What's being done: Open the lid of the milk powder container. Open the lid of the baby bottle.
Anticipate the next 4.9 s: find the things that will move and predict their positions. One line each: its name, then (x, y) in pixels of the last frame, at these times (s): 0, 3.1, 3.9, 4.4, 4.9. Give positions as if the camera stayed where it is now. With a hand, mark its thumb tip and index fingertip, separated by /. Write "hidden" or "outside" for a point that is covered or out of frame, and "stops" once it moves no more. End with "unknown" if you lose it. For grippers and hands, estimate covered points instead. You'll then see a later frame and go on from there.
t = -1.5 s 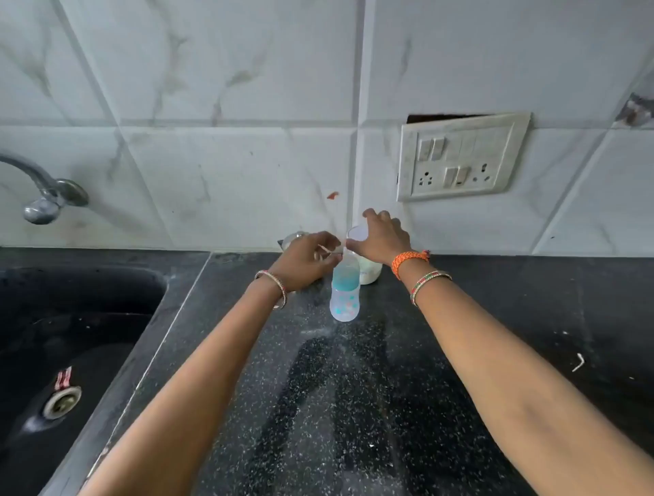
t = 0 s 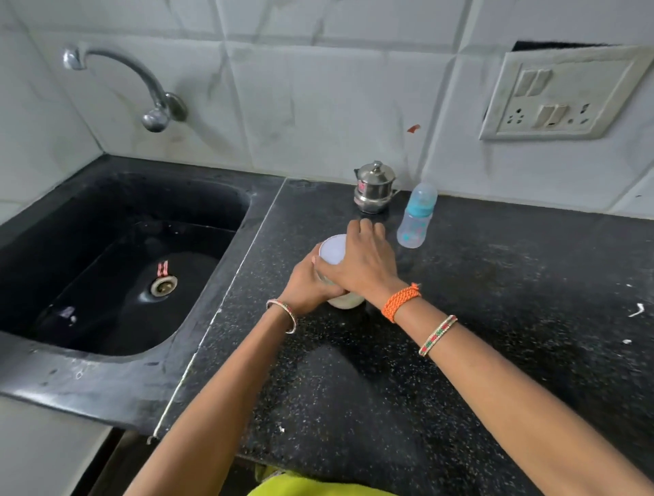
clear jar of milk powder: (344, 291) (350, 285) (350, 240) (344, 242) (344, 242)
round lavender jar lid: (336, 251) (349, 237) (423, 276) (427, 283) (427, 283)
patterned baby bottle: (413, 229) (413, 229) (413, 229) (410, 230) (369, 281)
translucent bottle cap: (424, 195) (424, 195) (424, 195) (421, 194) (385, 237)
teal bottle ring with nipple: (419, 210) (419, 210) (419, 210) (409, 208) (372, 262)
left hand: (355, 287)/(342, 244) (361, 296)/(348, 252) (367, 252)/(342, 219) (353, 219)/(320, 185) (397, 266)/(368, 225)
right hand: (312, 256)/(350, 230) (337, 261)/(343, 220) (411, 291)/(429, 285) (407, 202)/(423, 185) (359, 230)/(391, 244)

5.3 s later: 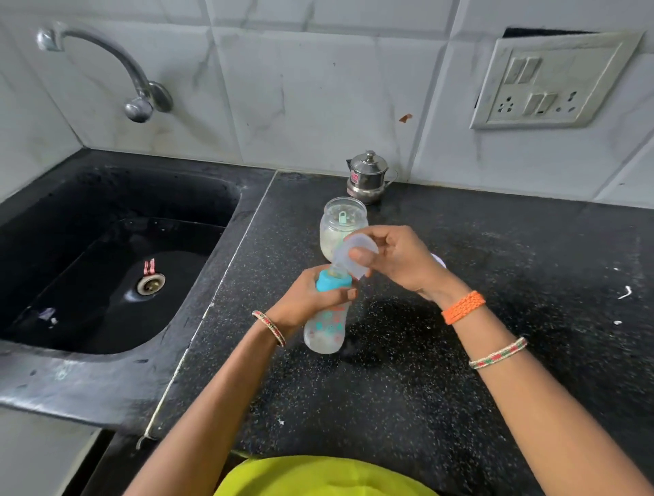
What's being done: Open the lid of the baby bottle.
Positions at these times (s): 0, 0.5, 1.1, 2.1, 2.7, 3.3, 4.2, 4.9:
patterned baby bottle: (326, 324) (328, 312) (323, 306) (320, 313) (314, 302) (307, 300) (305, 278) (312, 281)
translucent bottle cap: (355, 254) (386, 290) hidden hidden (408, 300) stops
teal bottle ring with nipple: (333, 279) (327, 285) (324, 278) (333, 275) (348, 253) (315, 254) (352, 280) (379, 297)
left hand: (358, 298)/(354, 286) (353, 306)/(337, 282) (342, 311)/(336, 282) (335, 326)/(339, 307) (347, 307)/(341, 288) (335, 294)/(332, 271) (329, 284)/(306, 257) (311, 267)/(290, 242)
right hand: (345, 254)/(345, 248) (383, 305)/(386, 279) (307, 287)/(334, 263) (313, 279)/(338, 267) (323, 243)/(346, 266) (306, 263)/(321, 224) (346, 293)/(358, 256) (370, 241)/(377, 230)

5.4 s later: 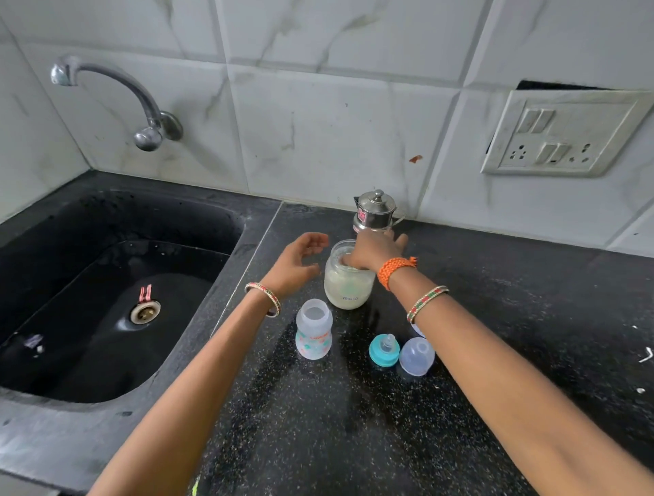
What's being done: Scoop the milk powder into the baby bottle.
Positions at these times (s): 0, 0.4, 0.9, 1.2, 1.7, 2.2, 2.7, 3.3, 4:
small mint green scoop: (349, 267) (349, 265) (350, 262) (349, 267) (365, 261) (368, 257) (369, 252) (349, 266) (324, 299)
left hand: (318, 271)/(326, 242) (337, 283)/(339, 243) (312, 293)/(323, 261) (296, 302)/(306, 273) (298, 302)/(308, 276) (296, 305)/(306, 278) (292, 329)/(302, 297) (323, 330)/(309, 297) (320, 334)/(310, 301)
right hand: (345, 257)/(359, 249) (344, 255)/(358, 250) (353, 251)/(355, 249) (345, 258)/(358, 257) (377, 245)/(384, 260) (386, 244)/(389, 258) (390, 245)/(391, 260) (375, 257)/(374, 272) (342, 299)/(342, 295)

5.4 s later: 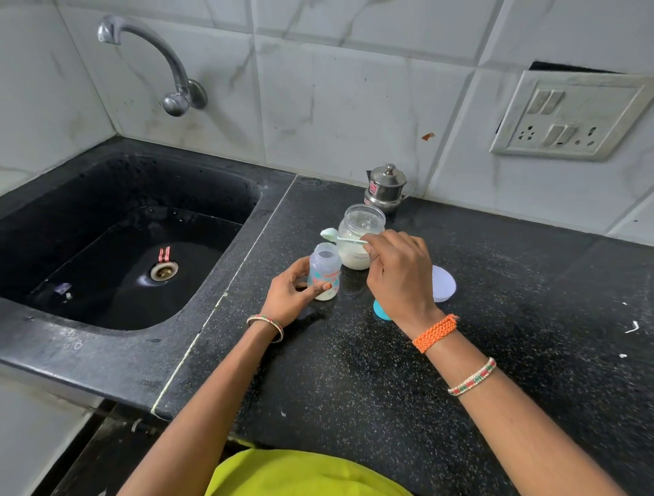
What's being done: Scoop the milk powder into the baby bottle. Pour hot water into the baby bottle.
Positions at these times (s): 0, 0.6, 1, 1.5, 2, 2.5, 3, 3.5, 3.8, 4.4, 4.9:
clear jar of milk powder: (359, 235) (359, 235) (359, 235) (359, 235) (367, 231) (491, 268) (480, 318) (489, 320) stops
small mint green scoop: (341, 238) (368, 232) (374, 209) (367, 222) (490, 312) stops
small steel kettle: (385, 188) (385, 188) (385, 188) (385, 188) (385, 188) (385, 188) (385, 188) (385, 188) (385, 187) (389, 196) (387, 215)
left hand: (330, 286)/(321, 257) (330, 292)/(317, 253) (306, 209)/(313, 208) (344, 214)/(347, 202) (334, 215)/(340, 203) (380, 183)/(398, 176) (411, 229)/(431, 232) (377, 162)/(390, 155) (349, 168)/(359, 160) (333, 188)/(343, 177) (301, 235)/(305, 230)
right hand: (379, 253)/(367, 245) (402, 230)/(394, 220) (402, 206)/(399, 203) (381, 208)/(374, 210) (355, 222)/(386, 191) (477, 244)/(516, 236) (462, 287)/(506, 271) (422, 179)/(427, 171) (408, 186)/(405, 186) (419, 194)/(413, 196) (425, 193)/(418, 196)

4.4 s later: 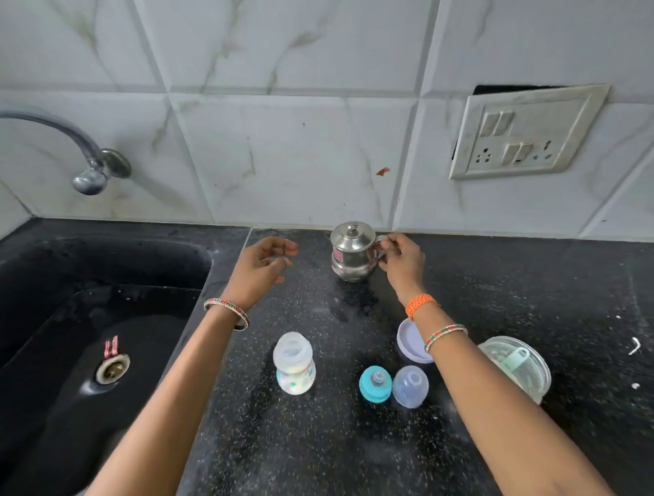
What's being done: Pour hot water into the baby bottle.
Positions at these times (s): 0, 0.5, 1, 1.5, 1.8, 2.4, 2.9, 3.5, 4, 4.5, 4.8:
small steel kettle: (354, 252) (353, 299) (350, 321) (347, 331) stops
left hand: (286, 260)/(296, 247) (256, 332)/(261, 322) (309, 378)/(295, 341) (306, 382)/(291, 342) (305, 382)/(291, 343) (315, 394)/(287, 340) (308, 393)/(280, 337) (307, 396)/(279, 335) (294, 403)/(283, 340) (295, 401)/(286, 346) (295, 399)/(286, 346)
right hand: (385, 240)/(379, 244) (392, 259)/(384, 261) (379, 270)/(371, 268) (367, 276)/(358, 270) (369, 272)/(362, 267) (370, 274)/(362, 270) (373, 277)/(364, 272) (371, 277)/(364, 270) (372, 278)/(364, 272) (373, 273)/(365, 263) (373, 270)/(365, 261)

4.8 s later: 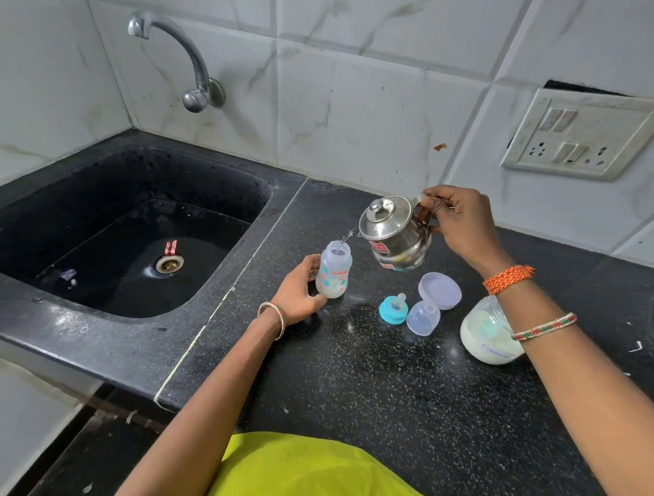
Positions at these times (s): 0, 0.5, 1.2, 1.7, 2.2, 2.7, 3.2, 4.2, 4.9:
left hand: (329, 297)/(327, 261) (335, 295)/(327, 259) (336, 295)/(327, 265) (336, 295)/(327, 265) (336, 295)/(328, 265) (335, 298)/(328, 263) (306, 282)/(312, 258) (305, 284)/(317, 264) (306, 284)/(317, 265)

